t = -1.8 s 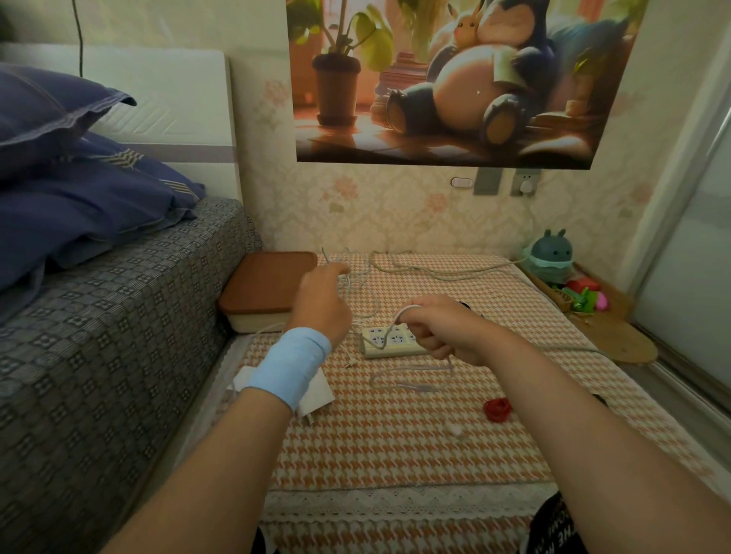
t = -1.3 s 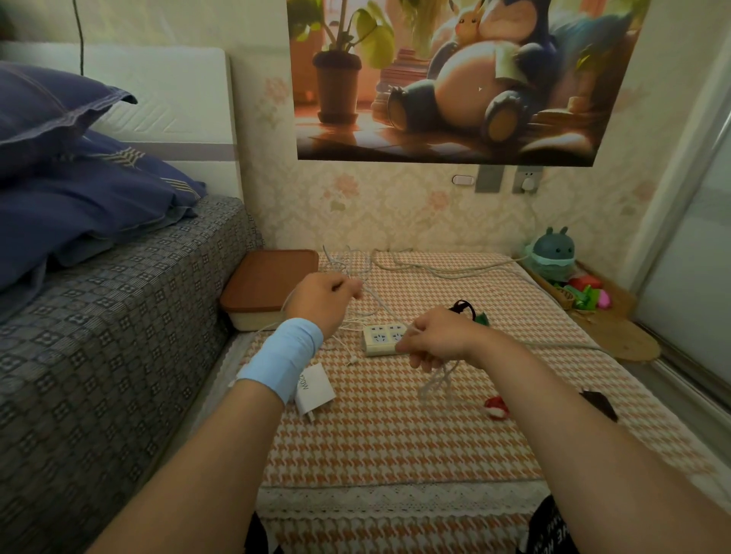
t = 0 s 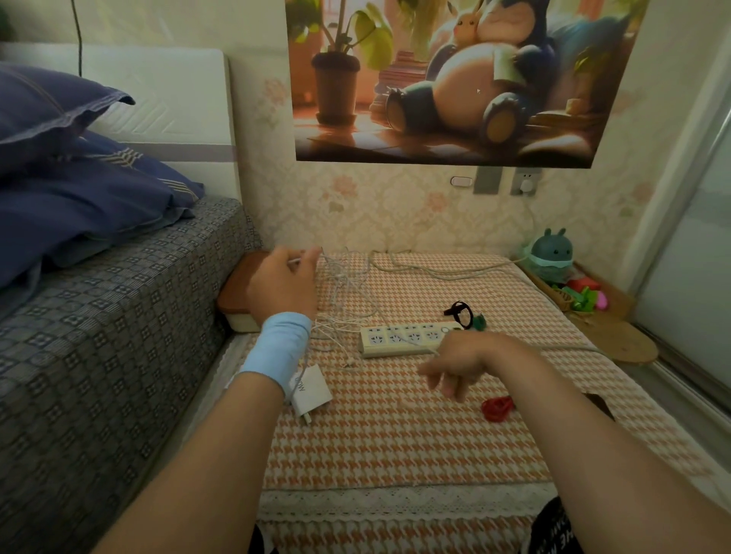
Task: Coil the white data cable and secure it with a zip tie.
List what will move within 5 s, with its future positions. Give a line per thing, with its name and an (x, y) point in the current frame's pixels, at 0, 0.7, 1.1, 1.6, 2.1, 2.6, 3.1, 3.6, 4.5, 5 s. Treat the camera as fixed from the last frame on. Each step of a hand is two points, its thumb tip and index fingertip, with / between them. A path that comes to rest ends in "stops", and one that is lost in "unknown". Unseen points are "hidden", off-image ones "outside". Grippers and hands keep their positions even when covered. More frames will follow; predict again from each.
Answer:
white 120W charger: (311, 391) (311, 391) (311, 391) (311, 391) (301, 395) (432, 416) (464, 420) stops
white data cable: (377, 314) (376, 325) (353, 308) (305, 280) (306, 324) (362, 382) (344, 379) (371, 409) stops
black cable tie: (461, 314) (461, 314) (461, 314) (461, 314) (461, 314) (461, 314) (461, 314) (461, 314) (461, 314) (448, 305)
left hand: (311, 244)/(304, 264) (381, 318)/(375, 332) (311, 262)/(304, 293) (261, 308)/(264, 300) (314, 362)/(293, 335) (353, 350)/(372, 350) (332, 362)/(351, 355) (384, 362)/(430, 337) (427, 333)/(421, 322) (423, 351)/(428, 320)
right hand: (419, 368)/(433, 388) (383, 313)/(380, 330) (379, 349)/(390, 369) (355, 373)/(342, 380) (281, 397)/(319, 362) (419, 425)/(416, 398) (431, 418)/(436, 413) (400, 404)/(415, 407) (455, 314)/(447, 323) (451, 315)/(447, 319)

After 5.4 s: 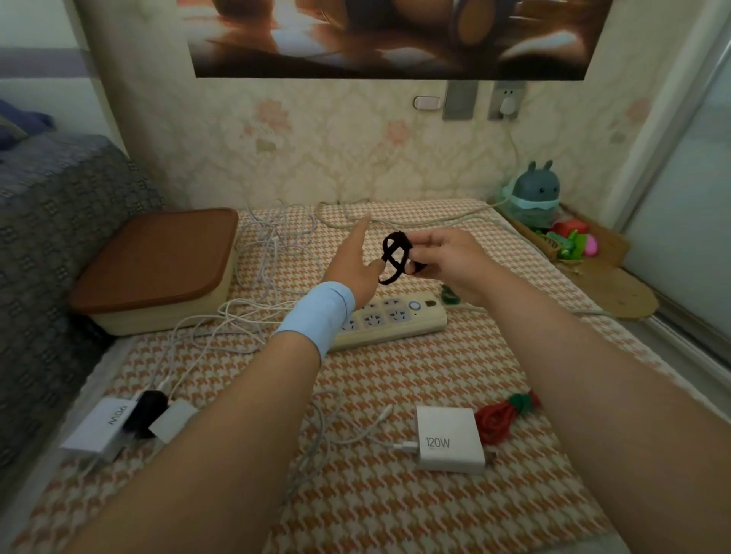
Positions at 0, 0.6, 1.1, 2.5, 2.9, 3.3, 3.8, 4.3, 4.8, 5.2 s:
black cable tie: (394, 258) (394, 287) (396, 299) hidden (473, 345) stops
black cable tie: (399, 247) (431, 269) (427, 281) (436, 288) (436, 288) (436, 288) (428, 274) (404, 290) (402, 306) (360, 303)
short black cable tie: hidden hidden hidden hidden hidden hidden hidden hidden (347, 276) (292, 288)
left hand: (380, 259)/(369, 213) (380, 297)/(382, 292) (384, 276)/(386, 290) (403, 409)/(393, 394) (316, 413)/(312, 410) (369, 360)/(368, 363) (402, 303)/(405, 286) (387, 272)/(397, 267) (360, 289)/(370, 291) (303, 281)/(321, 279)
right hand: (410, 256)/(400, 243) (427, 261)/(427, 262) (433, 290)/(431, 272) (427, 346)/(414, 355) (375, 438)/(375, 433) (423, 328)/(405, 328) (438, 283)/(434, 283) (421, 260)/(411, 274) (442, 270)/(433, 286) (377, 310)/(373, 338)

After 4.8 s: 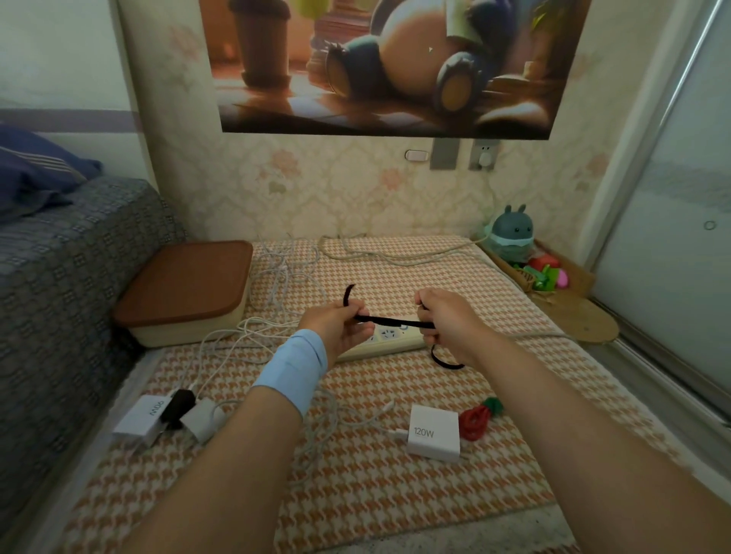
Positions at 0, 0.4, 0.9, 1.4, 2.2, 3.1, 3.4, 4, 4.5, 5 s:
white 120W charger: (434, 432) (434, 432) (434, 432) (434, 432) (434, 432) (434, 432) (434, 432) (434, 432) (434, 432) (391, 389)
white data cable: (329, 425) (329, 425) (329, 425) (329, 425) (329, 425) (329, 425) (329, 425) (329, 425) (284, 423) (333, 329)
black cable tie: (391, 322) (357, 319) (381, 326) (405, 328) (433, 396) stops
short black cable tie: (348, 296) (307, 304) (377, 333) (373, 335) (382, 310) (453, 316) (457, 319) (468, 328) stops
left hand: (357, 308)/(365, 310) (312, 301)/(326, 301) (378, 295)/(375, 285) (369, 303)/(378, 312) (369, 302)/(373, 304) (386, 338)/(387, 323) (377, 343)/(383, 335) (319, 411)/(320, 405) (255, 401)/(298, 387) (346, 347)/(335, 361)
right hand: (422, 295)/(415, 307) (370, 324)/(367, 347) (388, 317)/(386, 329) (404, 324)/(401, 345) (432, 337)/(434, 351) (464, 312)/(468, 303) (442, 316)/(427, 314) (369, 409)/(381, 423) (363, 429)/(386, 433) (366, 310)/(354, 334)

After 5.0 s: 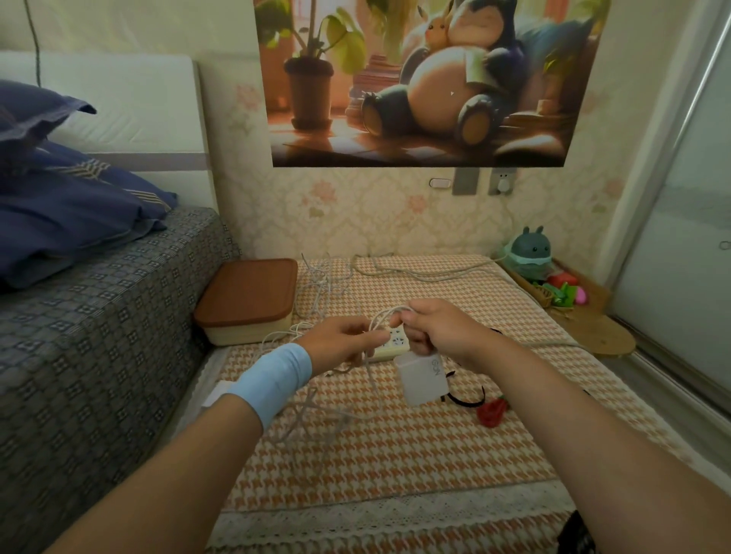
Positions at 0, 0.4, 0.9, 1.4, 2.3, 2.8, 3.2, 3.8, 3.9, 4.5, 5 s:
white 120W charger: (421, 377) (448, 368) (390, 402) (420, 400) (418, 392) (404, 400) (412, 402) (399, 390) (394, 385) (392, 397) (433, 387)
white data cable: (379, 323) (367, 316) (358, 288) (339, 318) (340, 319) (339, 315) (350, 313) (368, 333) (366, 332) (340, 320) (325, 323)
left hand: (389, 338)/(378, 351) (356, 317)/(345, 344) (328, 252)/(339, 264) (308, 252)/(321, 269) (323, 299)/(333, 309) (327, 294)/(347, 294) (347, 300)/(360, 300) (357, 354)/(359, 340) (363, 355)/(360, 330) (333, 307)/(335, 324) (297, 290)/(308, 297)
right hand: (402, 311)/(393, 329) (435, 309)/(439, 314) (331, 348)/(371, 344) (342, 344)/(349, 362) (353, 310)/(364, 335) (337, 349)/(360, 351) (358, 344)/(370, 349) (374, 323)/(373, 334) (377, 314)/(370, 325) (343, 326)/(342, 318) (367, 328)/(401, 332)

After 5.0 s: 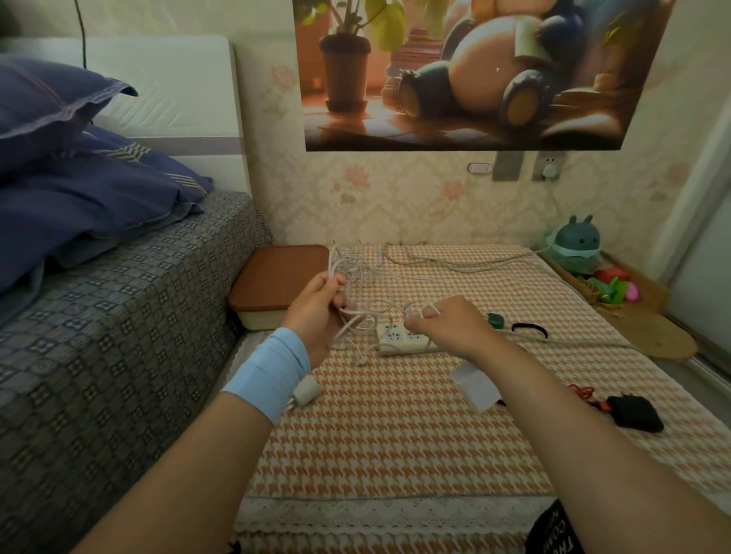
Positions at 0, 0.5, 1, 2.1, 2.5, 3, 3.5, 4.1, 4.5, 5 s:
white 120W charger: (476, 386) (450, 393) (466, 416) (425, 434) stops
white data cable: (360, 313) (371, 327) (358, 370) (362, 339) (364, 347) (369, 343) (374, 346) (378, 354) (389, 361) (374, 331)
left hand: (334, 277)/(346, 285) (346, 288)/(360, 294) (342, 320)/(357, 330) (318, 299)/(320, 296) (309, 299)/(310, 297) (344, 298)/(350, 298) (342, 294)/(349, 293) (310, 323)/(282, 315) (386, 324)/(381, 349) (333, 301)/(301, 325)
right hand: (405, 320)/(443, 326) (407, 329)/(403, 326) (410, 360)/(409, 386) (376, 351)/(367, 339) (405, 362)/(435, 412) (397, 337)/(389, 289) (364, 377)/(366, 374) (387, 348)/(393, 378) (381, 341)/(381, 362) (418, 342)/(418, 348)

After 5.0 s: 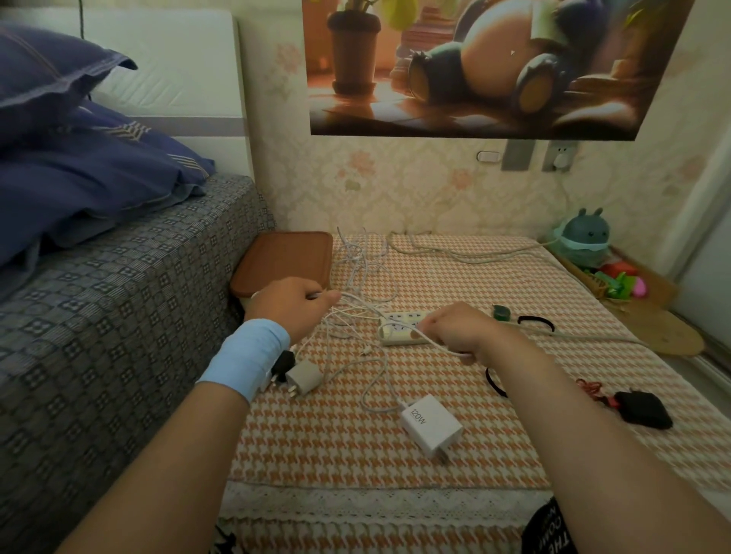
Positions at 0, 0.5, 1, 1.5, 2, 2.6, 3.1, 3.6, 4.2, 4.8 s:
white 120W charger: (431, 426) (431, 426) (431, 426) (431, 426) (431, 426) (431, 426) (431, 426) (431, 426) (440, 400) (492, 383)
white data cable: (379, 320) (372, 333) (385, 331) (377, 310) (382, 305) (380, 334) (371, 333) (357, 350) (358, 337) (426, 317)
left hand: (338, 288)/(305, 311) (327, 275)/(310, 307) (381, 295)/(364, 319) (332, 277)/(329, 304) (335, 280)/(330, 307) (374, 308)/(364, 325) (331, 294)/(323, 316) (328, 326)/(314, 342) (322, 325)/(324, 319) (437, 356)/(437, 306)
right hand: (425, 332)/(424, 338) (417, 355)/(389, 314) (364, 351)/(355, 310) (451, 275)/(453, 290) (440, 277)/(452, 294) (355, 349)/(353, 324) (390, 349)/(406, 374) (380, 421)/(411, 405) (402, 363)/(390, 379) (449, 310)/(461, 320)

